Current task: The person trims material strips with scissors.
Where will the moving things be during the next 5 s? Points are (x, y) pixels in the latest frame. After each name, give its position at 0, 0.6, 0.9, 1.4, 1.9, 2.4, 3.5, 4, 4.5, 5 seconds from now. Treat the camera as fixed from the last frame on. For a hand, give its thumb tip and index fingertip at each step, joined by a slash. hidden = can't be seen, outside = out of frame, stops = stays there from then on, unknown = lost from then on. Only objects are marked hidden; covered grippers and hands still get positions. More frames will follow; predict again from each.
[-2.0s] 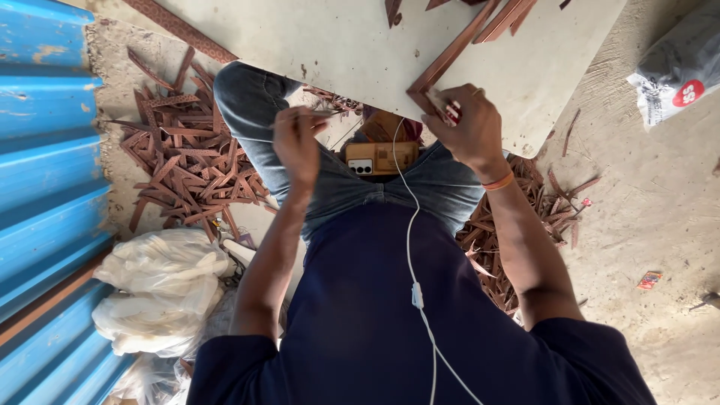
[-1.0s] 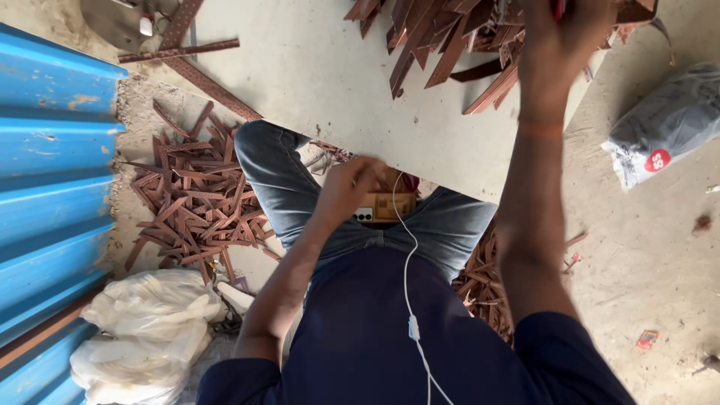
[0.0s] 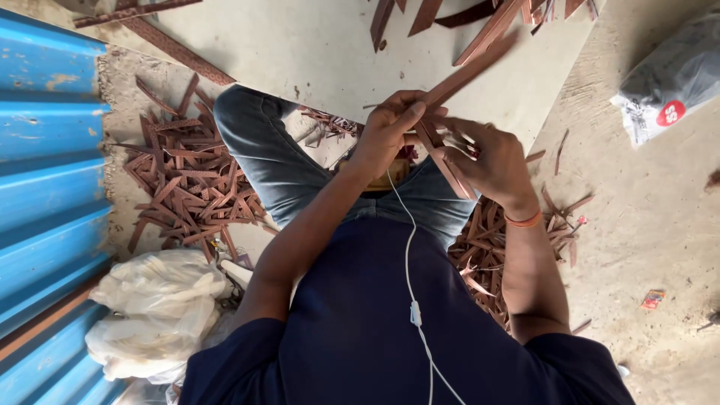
red-handled thread snips: (464, 144) (468, 116) (461, 111) (430, 126) (444, 128) (459, 127) hidden (566, 103) (464, 128) (413, 158)
V-shaped brown strap: (433, 101) (415, 89) (418, 88) (421, 95) (422, 94) (433, 93) hidden hidden hidden hidden
thin brown strip: hidden (436, 107) (380, 97) (382, 100) (279, 99) (296, 184) (152, 211) hidden hidden hidden
V-shaped brown strap: hidden hidden hidden hidden hidden hidden hidden (433, 85) (419, 107) (413, 94)
thin brown strip: hidden hidden hidden hidden hidden hidden hidden (453, 121) (388, 82) (409, 94)
left hand: (415, 100)/(428, 93) (403, 116)/(401, 95) (406, 120)/(412, 102) (394, 96)/(397, 99) (283, 97)/(295, 95) (277, 144)/(288, 147) (171, 221)/(171, 213) (376, 111)/(364, 70) (415, 120)/(421, 92) (405, 113)/(400, 94)
right hand: (443, 145)/(451, 116) (448, 113)/(446, 107) (439, 107)/(438, 104) (414, 130)/(428, 118) (424, 130)/(439, 130) (438, 128)/(451, 134) outside (522, 95)/(514, 92) (445, 123)/(444, 113) (394, 165)/(398, 159)

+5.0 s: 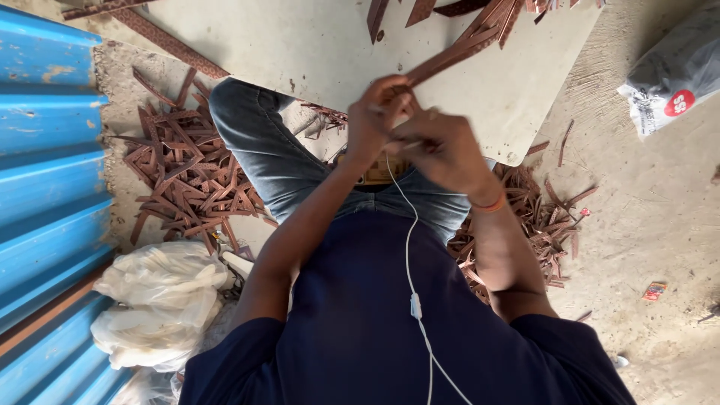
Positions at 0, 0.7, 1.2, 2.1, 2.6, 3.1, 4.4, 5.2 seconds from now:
red-handled thread snips: (414, 143) (480, 121) (491, 139) (491, 122) (581, 110) (461, 140) (483, 105) outside
V-shaped brown strap: (416, 77) (385, 43) (386, 41) (386, 41) (386, 41) (386, 41) (386, 41) (188, 131)
thin brown strip: (413, 76) (440, 93) (423, 85) (436, 126) (415, 129) (410, 139) hidden hidden
left hand: (407, 97)/(403, 77) (386, 80)/(388, 72) (416, 117)/(424, 107) (422, 137)/(436, 132) (393, 143)/(404, 136) (394, 145)/(404, 137) (323, 127)/(313, 120) (182, 145)/(166, 142)
right hand: (395, 150)/(399, 144) (447, 123)/(443, 117) (450, 129)/(452, 120) (456, 106)/(455, 105) (580, 82)/(566, 88) (436, 129)/(431, 128) (459, 98)/(454, 104) outside

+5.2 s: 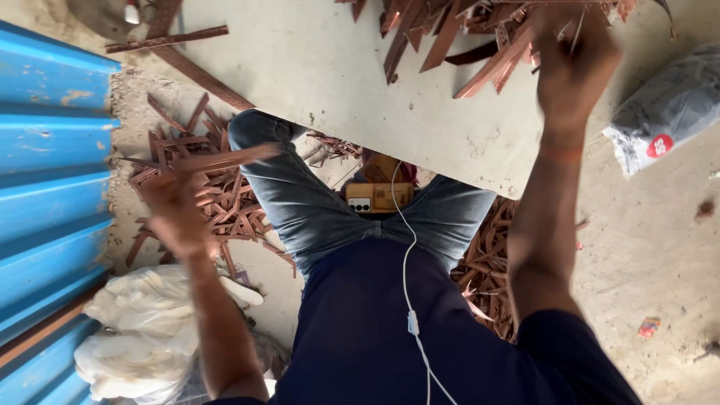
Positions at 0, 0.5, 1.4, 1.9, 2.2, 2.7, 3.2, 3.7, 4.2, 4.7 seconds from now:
red-handled thread snips: (576, 34) (563, 53) (532, 99) (468, 157) (470, 147) (473, 152) (472, 154) (464, 157) stops
V-shaped brown strap: hidden hidden (458, 98) (436, 125) (432, 127) (446, 127) stops
thin brown strip: hidden hidden (480, 131) (466, 130) (442, 138) (436, 136) (431, 135) (432, 136) (433, 141) (425, 132)
left hand: (197, 178)/(181, 175) (232, 171)/(220, 164) (446, 124)/(447, 102) (432, 149)/(426, 149) (429, 148)/(426, 135) (439, 146)/(439, 140) (439, 138)/(440, 137) (440, 138)/(441, 136) (441, 140)/(441, 140) (441, 136)/(435, 137)

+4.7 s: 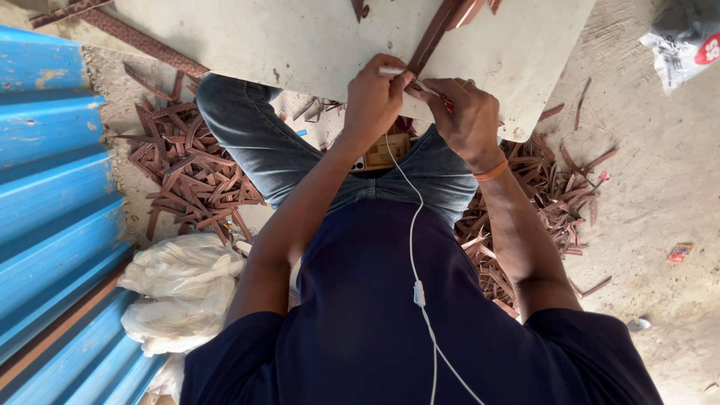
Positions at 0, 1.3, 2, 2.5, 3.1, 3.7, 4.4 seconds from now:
red-handled thread snips: (434, 94) (431, 82) (432, 87) (427, 84) (427, 79) (424, 74) (420, 81)
thin brown strip: (391, 71) (397, 78) (390, 81) (365, 81) (365, 81) (368, 72) (371, 61)
left hand: (410, 73)/(404, 75) (407, 76)/(408, 74) (401, 76)/(403, 74) (406, 79)/(404, 71) (403, 83)/(403, 73) (394, 78)/(395, 72) (390, 68)/(392, 65)
right hand: (432, 89)/(432, 82) (425, 81)/(430, 74) (431, 87)/(434, 76) (427, 83)/(426, 80) (423, 77)/(427, 73) (425, 74)/(426, 75) (416, 81)/(422, 79)

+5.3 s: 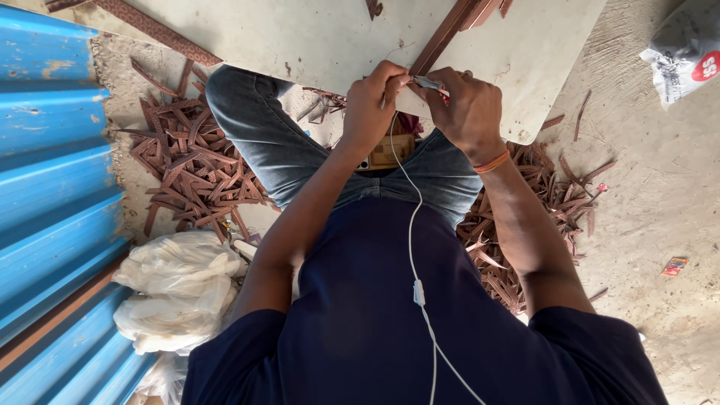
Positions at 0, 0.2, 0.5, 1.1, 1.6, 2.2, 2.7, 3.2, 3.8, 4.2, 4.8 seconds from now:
red-handled thread snips: (430, 85) (429, 81) (427, 84) (426, 85) (422, 80) (421, 84) (420, 97) (300, 190) outside (478, 150) (432, 147)
thin brown strip: (385, 96) (382, 99) (378, 98) (370, 89) (377, 96) (372, 91) (361, 98) hidden hidden hidden hidden
V-shaped brown strap: hidden hidden hidden hidden hidden hidden hidden hidden outside (412, 90) (426, 67)
left hand: (401, 76)/(402, 73) (400, 77)/(401, 75) (397, 74)/(394, 73) (388, 70)/(392, 69) (391, 71)/(393, 70) (386, 69)/(389, 67) (383, 77)/(388, 76) (329, 120)/(321, 99) (368, 128)/(373, 120) (416, 99)/(431, 97) (424, 76)/(429, 84)
right hand: (428, 85)/(432, 78) (427, 77)/(431, 77) (430, 85)/(436, 80) (425, 83)/(433, 83) (419, 79)/(430, 75) (415, 83)/(426, 81) (412, 98)/(425, 95) (320, 171)/(306, 144) outside (445, 133)/(455, 119) (423, 120)/(427, 123)

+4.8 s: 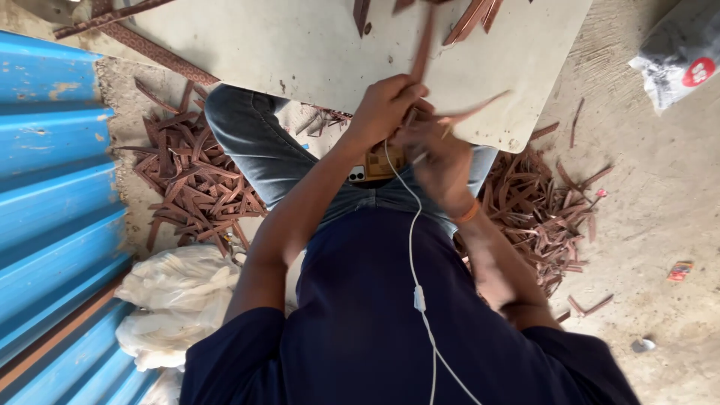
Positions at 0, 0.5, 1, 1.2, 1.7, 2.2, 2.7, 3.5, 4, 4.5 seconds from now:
red-handled thread snips: (425, 155) (474, 96) (452, 116) (453, 106) (444, 120) (443, 100) (461, 114) (431, 109) (440, 111) (430, 106)
V-shaped brown strap: (417, 79) (422, 89) (413, 95) (412, 92) (415, 87) (415, 85) (418, 91) stops
thin brown strip: (443, 100) (438, 97) (446, 91) (447, 81) (425, 108) (429, 96) hidden hidden hidden hidden
left hand: (416, 87)/(420, 95) (417, 101)/(411, 84) (414, 102)/(411, 96) (416, 110)/(411, 95) (414, 113)/(410, 97) (416, 110)/(412, 98) (411, 105)/(414, 98) (414, 103)/(415, 99) (409, 107)/(413, 100) (415, 108)/(412, 105)
right hand: (415, 129)/(419, 132) (441, 90)/(443, 86) (434, 114)/(443, 109) (431, 104)/(442, 96) (417, 112)/(420, 107) (424, 99)/(429, 87) (436, 113)/(449, 105) (433, 114)/(438, 104) (438, 109)/(441, 103) (431, 107)/(435, 103)

